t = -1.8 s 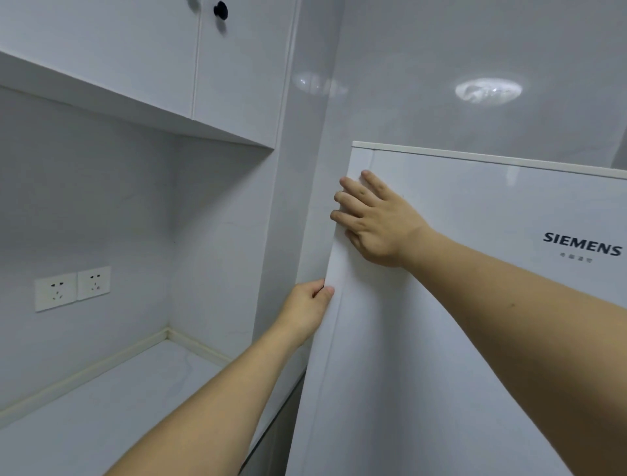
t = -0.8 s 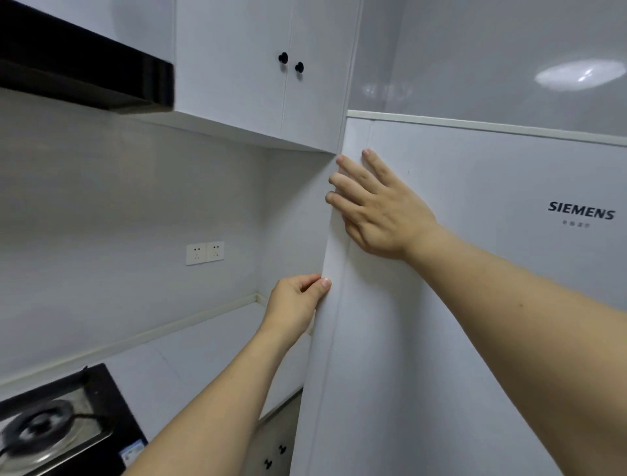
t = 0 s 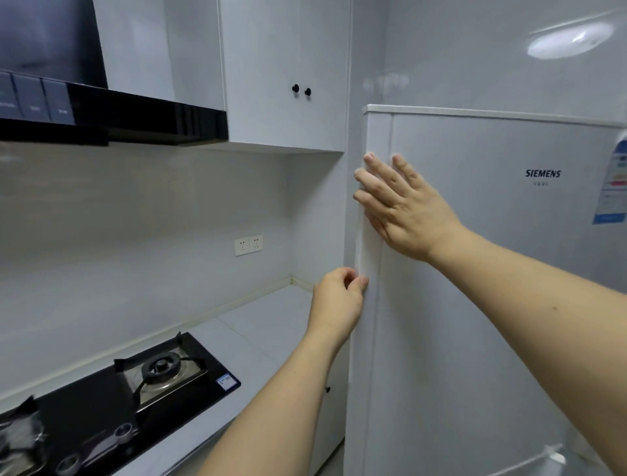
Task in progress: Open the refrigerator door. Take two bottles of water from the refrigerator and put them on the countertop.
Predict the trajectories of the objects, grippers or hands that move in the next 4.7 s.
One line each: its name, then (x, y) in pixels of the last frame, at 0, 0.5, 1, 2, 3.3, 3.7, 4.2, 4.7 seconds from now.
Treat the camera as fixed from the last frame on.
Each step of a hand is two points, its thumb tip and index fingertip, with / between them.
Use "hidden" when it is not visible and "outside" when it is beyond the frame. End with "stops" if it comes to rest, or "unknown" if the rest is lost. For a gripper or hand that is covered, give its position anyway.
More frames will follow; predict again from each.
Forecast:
white refrigerator door: (485, 304) (525, 332) (610, 394) outside outside stops
left hand: (362, 274)/(360, 286) (421, 322)/(421, 347) outside unknown
right hand: (368, 202)/(363, 191) (439, 223)/(432, 202) outside unknown

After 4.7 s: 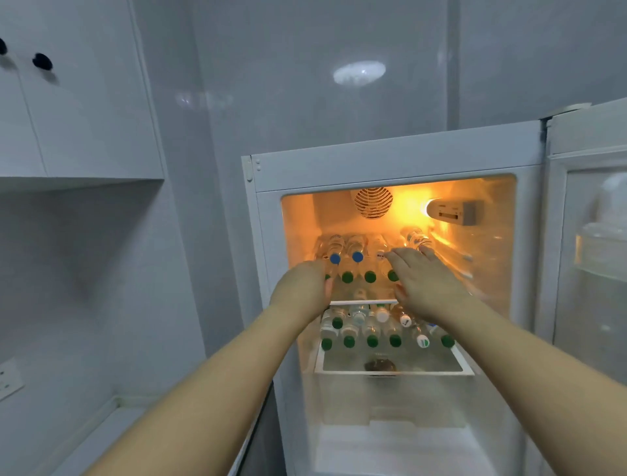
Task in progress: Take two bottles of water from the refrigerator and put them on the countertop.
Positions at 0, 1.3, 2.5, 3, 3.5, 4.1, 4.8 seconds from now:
blue-label water bottle with blue cap: (335, 249) (338, 243) hidden (312, 292) (232, 369) hidden hidden
blue-label water bottle with blue cap: (357, 247) (356, 245) (365, 245) (349, 286) (284, 325) outside hidden
left hand: (326, 275)/(322, 277) (331, 256)/(334, 235) unknown
right hand: (395, 278)/(385, 245) (354, 259)/(349, 236) (364, 208)/(366, 212) (343, 242)/(341, 249) (269, 287)/(274, 296) outside unknown

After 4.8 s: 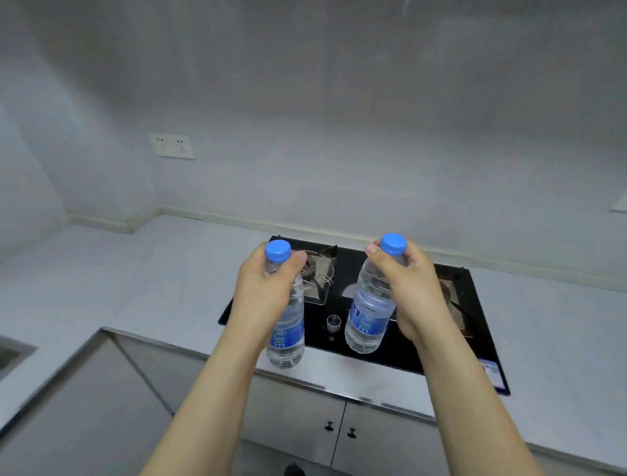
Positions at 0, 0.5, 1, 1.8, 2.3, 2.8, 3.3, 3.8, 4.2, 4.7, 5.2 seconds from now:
blue-label water bottle with blue cap: (284, 312) (224, 242) (184, 221) (55, 214) (21, 219) (32, 212) (33, 209) (25, 209) (25, 209) hidden hidden
blue-label water bottle with blue cap: (374, 299) (282, 229) (230, 213) (97, 199) (54, 201) (48, 202) (48, 198) (43, 194) (43, 194) hidden hidden
left hand: (303, 251)/(296, 260) (233, 204)/(229, 207) (185, 190)/(182, 190) (55, 188)/(51, 187) (16, 197)/(12, 196) (24, 193)/(19, 193) (29, 192)/(24, 191) (43, 171)/(34, 164) (121, 152)/(120, 140) (228, 150)/(234, 138) (348, 182)/(361, 165)
right hand: (366, 245)/(371, 245) (269, 195)/(275, 195) (214, 187)/(220, 186) (84, 182)/(86, 178) (38, 190)/(43, 188) (32, 189)/(37, 186) (35, 190)/(47, 191) (72, 178)/(83, 170) (149, 164)/(159, 152) (249, 169)/(262, 156) (369, 214)/(392, 196)

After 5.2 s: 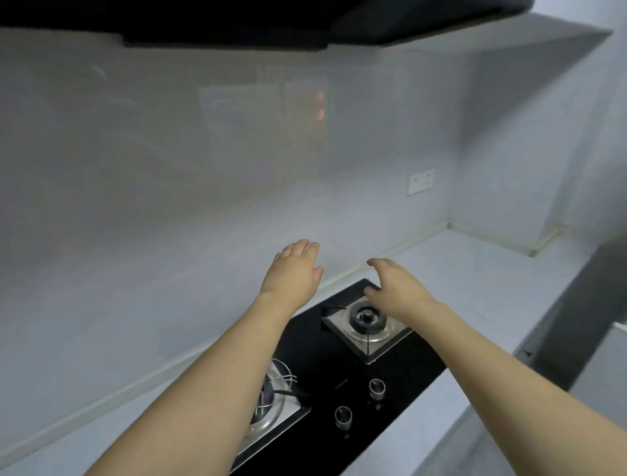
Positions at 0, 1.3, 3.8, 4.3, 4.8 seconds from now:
left hand: (319, 264)/(314, 242) outside unknown
right hand: (369, 284)/(368, 256) outside unknown

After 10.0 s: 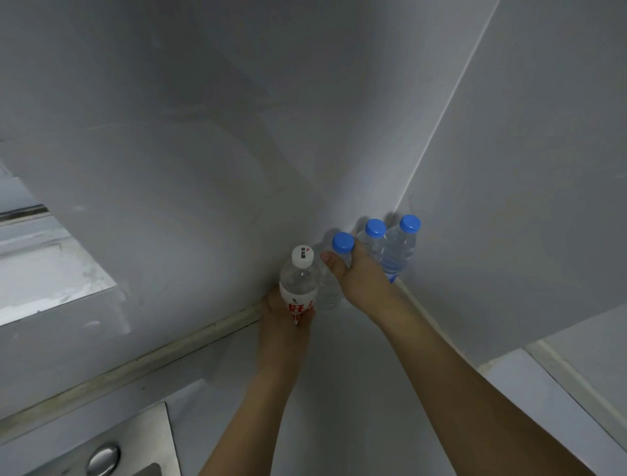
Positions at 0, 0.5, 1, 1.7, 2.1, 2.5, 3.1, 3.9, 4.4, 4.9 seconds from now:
red-lettered water bottle with white cap: (299, 287) (294, 283) (287, 276) (287, 276) hidden hidden hidden hidden hidden hidden
left hand: (311, 309)/(285, 288) (309, 308)/(278, 284) (416, 393)/(387, 332) outside unknown
right hand: (324, 250)/(337, 234) (335, 296)/(352, 264) (509, 441)/(528, 380) unknown

